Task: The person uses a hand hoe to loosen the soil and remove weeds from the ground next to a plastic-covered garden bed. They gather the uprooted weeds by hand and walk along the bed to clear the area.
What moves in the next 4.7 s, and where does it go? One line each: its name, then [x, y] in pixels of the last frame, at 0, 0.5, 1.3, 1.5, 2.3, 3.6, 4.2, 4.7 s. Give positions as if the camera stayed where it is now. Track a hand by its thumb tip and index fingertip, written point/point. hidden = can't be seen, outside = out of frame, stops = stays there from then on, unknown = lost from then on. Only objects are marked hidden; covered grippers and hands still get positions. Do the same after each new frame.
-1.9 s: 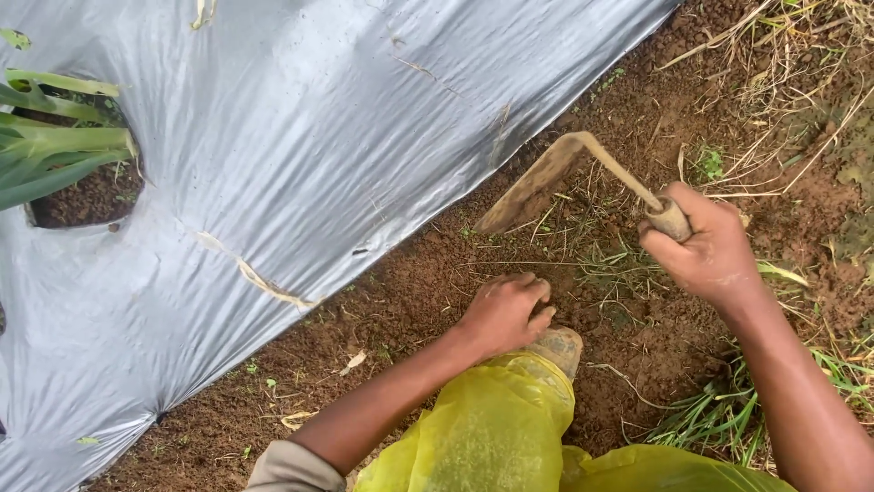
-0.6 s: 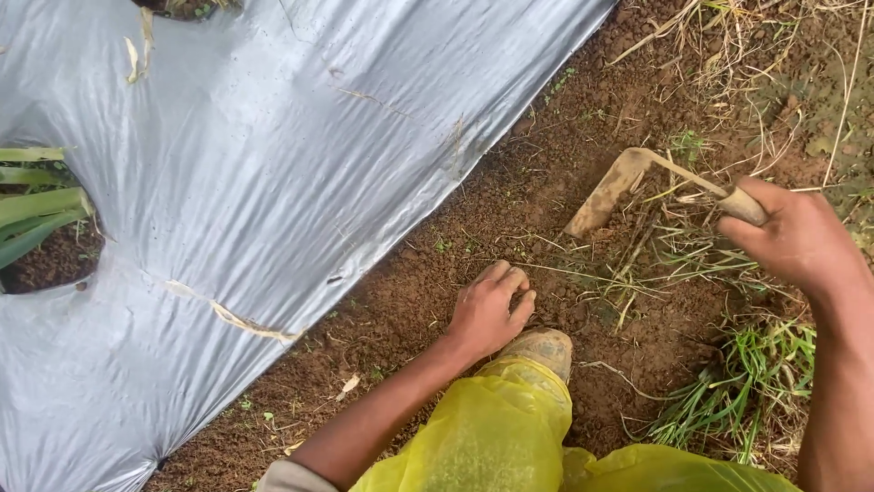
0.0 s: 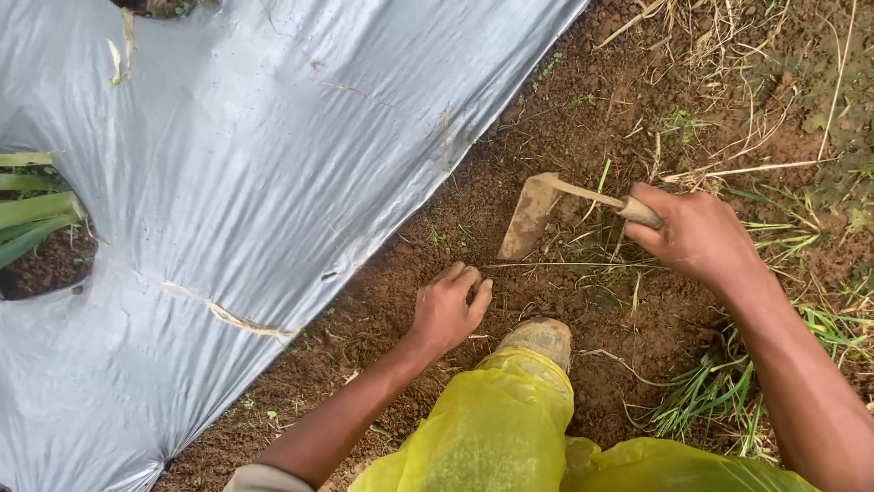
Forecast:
hand hoe with wooden handle: [567, 189] [758, 62] outside outside outside outside outside outside
bunch of uprooted green weeds: [721, 388] [721, 388] [721, 388] [721, 388] [759, 357] [722, 338] [639, 218] [646, 206]
left hand: [488, 282]/[480, 290] [537, 283]/[527, 265] [694, 263]/[654, 195] [749, 269]/[741, 206] [873, 326]/[838, 214] [773, 396]/[820, 385] [709, 324]/[793, 282] [702, 363]/[714, 377]
right hand: [634, 228]/[641, 236] [735, 143]/[742, 151] outside outside outside outside outside outside

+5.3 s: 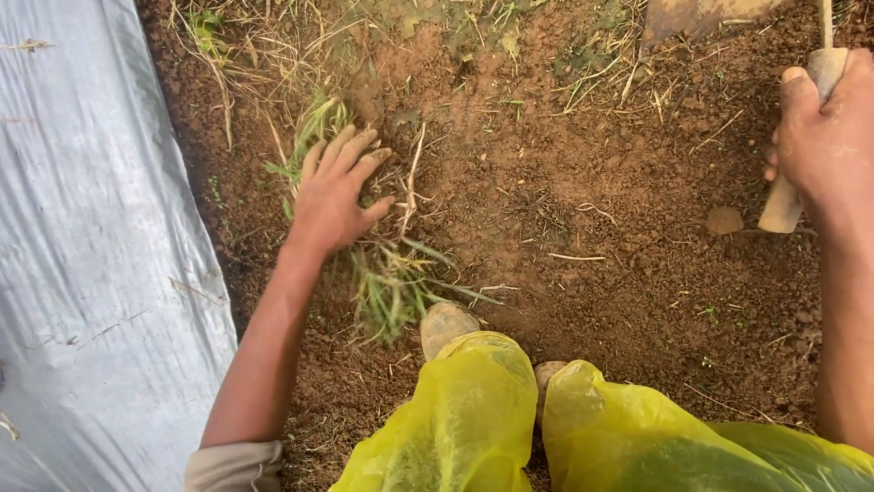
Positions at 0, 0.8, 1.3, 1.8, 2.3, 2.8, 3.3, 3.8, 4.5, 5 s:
hand hoe with wooden handle: [825, 22] [823, 12] [827, 5] outside outside [649, 85] [746, 57] [654, 75] [785, 0] [780, 2]
bunch of uprooted green weeds: [352, 225] [333, 208] stops
left hand: [397, 203]/[387, 157] [582, 264]/[578, 247] [566, 276]/[565, 273] [568, 266]/[558, 247] [488, 173]/[484, 166] [554, 193]/[558, 140] [546, 180]/[549, 119] [545, 197]/[550, 172] [459, 167]/[482, 151] [495, 117]/[505, 88]
right hand: [801, 72]/[809, 79] [797, 69]/[803, 82] [799, 70]/[807, 83] [802, 68]/[811, 87] [800, 35]/[816, 31] [617, 184]/[616, 167] [671, 140]/[677, 127] [618, 158]/[615, 150] [747, 90]/[758, 90] [743, 90]/[752, 92]

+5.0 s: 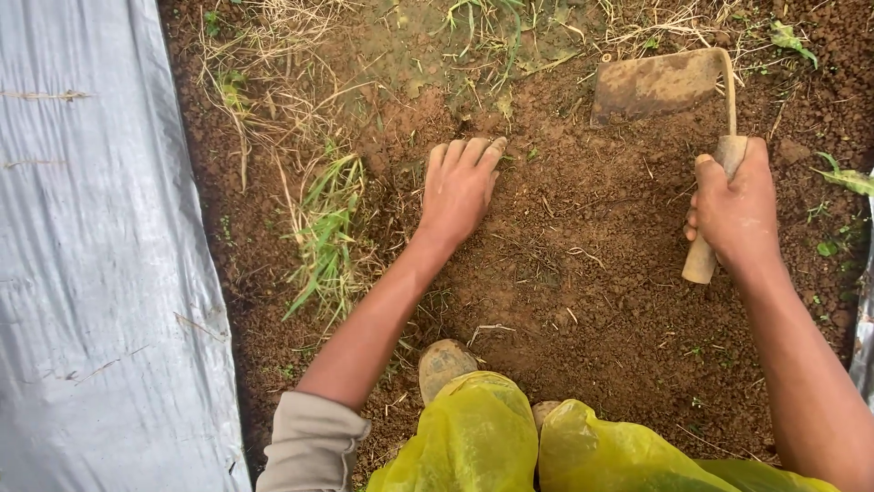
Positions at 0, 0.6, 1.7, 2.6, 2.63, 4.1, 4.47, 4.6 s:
left hand: [490, 170]/[499, 145] [498, 160]/[495, 174] [512, 166]/[520, 156] [473, 184]/[462, 178] [473, 176]/[462, 161] [425, 234]/[427, 223] [451, 211]/[444, 184] [457, 200]/[452, 169]

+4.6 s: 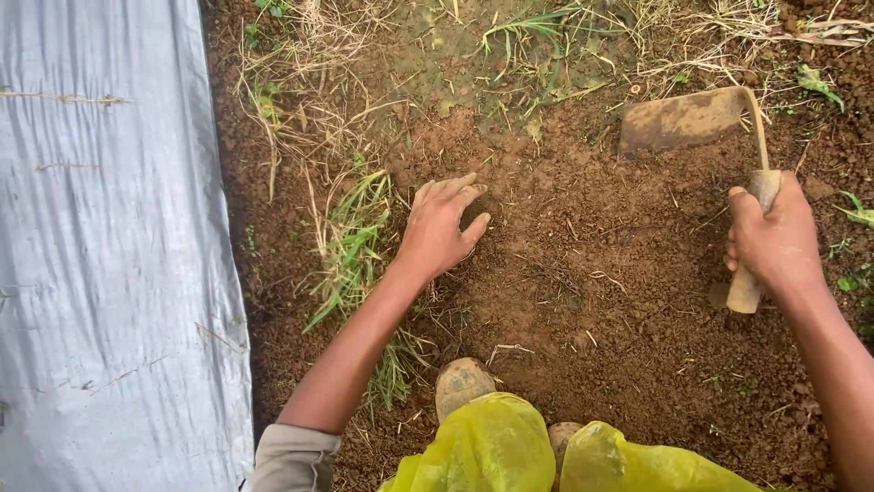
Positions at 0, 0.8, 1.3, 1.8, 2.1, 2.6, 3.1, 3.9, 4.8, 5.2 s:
hand hoe with wooden handle: [758, 123] [766, 64] outside outside outside outside outside outside outside outside
small green grass tuft: [526, 30] [526, 30] [526, 30] [526, 30] [526, 30] [510, 49] [507, 42] [519, 80] [516, 53] hidden
left hand: [490, 219]/[484, 188] [521, 164]/[527, 130] [558, 154]/[565, 124] [529, 18]/[512, 1] [523, 43]/[499, 22] [488, 65]/[479, 93] [488, 66]/[490, 94] [504, 109]/[501, 136] [534, 79]/[523, 58] [504, 84]/[516, 68]
right hand: [738, 188]/[745, 194] [762, 142]/[773, 144] [671, 17]/[672, 20] [586, 25]/[583, 20] outside [573, 26]/[571, 6] [559, 45]/[556, 29] [589, 81]/[586, 70] [640, 31]/[652, 24] [621, 68]/[626, 55]

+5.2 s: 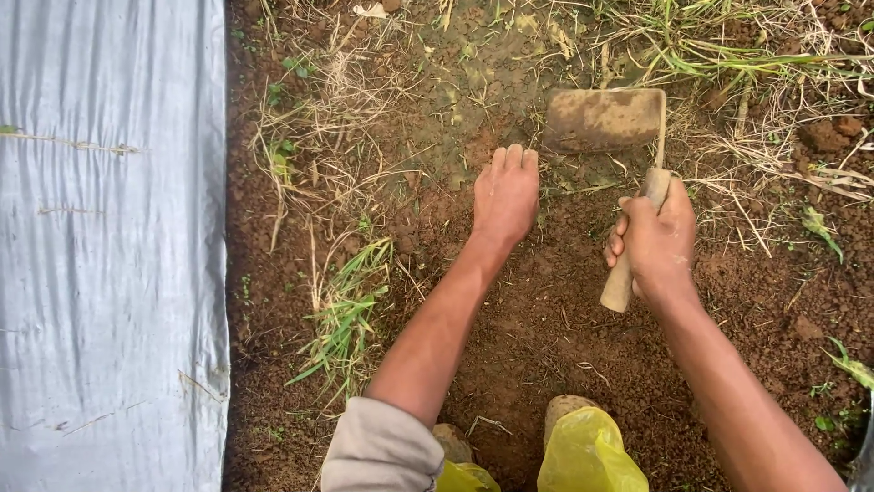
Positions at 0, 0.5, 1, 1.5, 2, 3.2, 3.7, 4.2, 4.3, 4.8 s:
hand hoe with wooden handle: [661, 130] [651, 151] [619, 163] [610, 172] [613, 183] [676, 175] [675, 176] [672, 171] [662, 154] [595, 155]
small green grass tuft: hidden hidden hidden hidden hidden [486, 255] [469, 236] [441, 262] [432, 263] [432, 263]
left hand: [514, 176]/[528, 161] [502, 189]/[519, 168] [502, 197]/[511, 184] [496, 211]/[506, 207] [510, 209]/[500, 214] [541, 243]/[546, 220] [491, 230]/[477, 233] [486, 212]/[483, 216] [501, 223]/[493, 226] [474, 216]/[464, 204]
right hand: [628, 198]/[635, 188] [617, 216]/[622, 200] [599, 236]/[600, 221] [596, 246]/[595, 232] [589, 256]/[588, 239] [636, 238]/[641, 232] [638, 240]/[642, 233] [636, 239]/[641, 230] [633, 235]/[640, 227] [578, 237]/[577, 221]

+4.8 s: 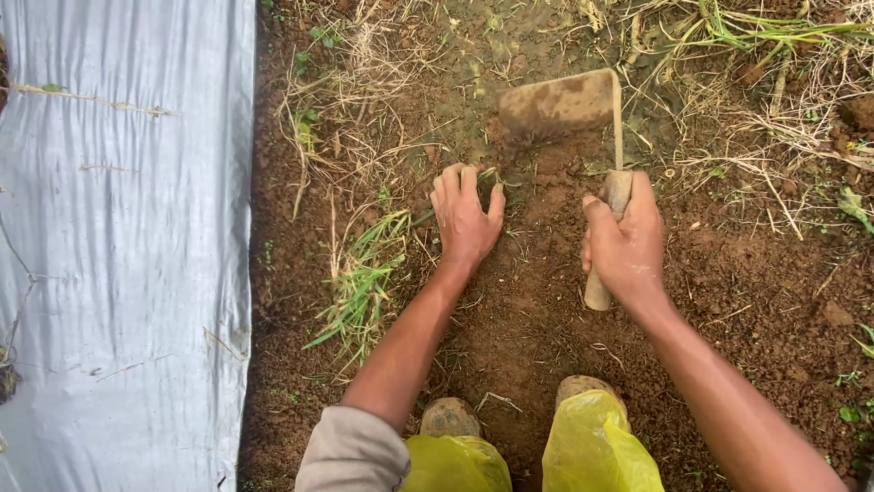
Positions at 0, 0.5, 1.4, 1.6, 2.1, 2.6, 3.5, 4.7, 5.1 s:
hand hoe with wooden handle: [617, 120] [591, 181] [595, 168] [642, 131] [639, 128] [634, 171] [747, 143] [707, 138] [697, 126]
bunch of uprooted green weeds: [363, 287] [363, 287] [363, 287] [363, 287] [363, 287] [363, 287] [363, 287] [356, 343] [348, 318]
left hand: [492, 189]/[482, 176] [522, 203]/[509, 162] [547, 229]/[566, 199] [547, 236]/[552, 221] [532, 215]/[536, 186] [557, 219]/[567, 185] [515, 229]/[512, 226] [400, 245]/[393, 213] [333, 162]/[287, 88]
right hand: [596, 205]/[596, 189] [570, 249]/[572, 240] [578, 239]/[578, 231] [615, 205]/[615, 193] [604, 198]/[609, 186] [608, 236]/[611, 228] [690, 202]/[698, 199] [690, 209]/[695, 203] [714, 191]/[716, 198]

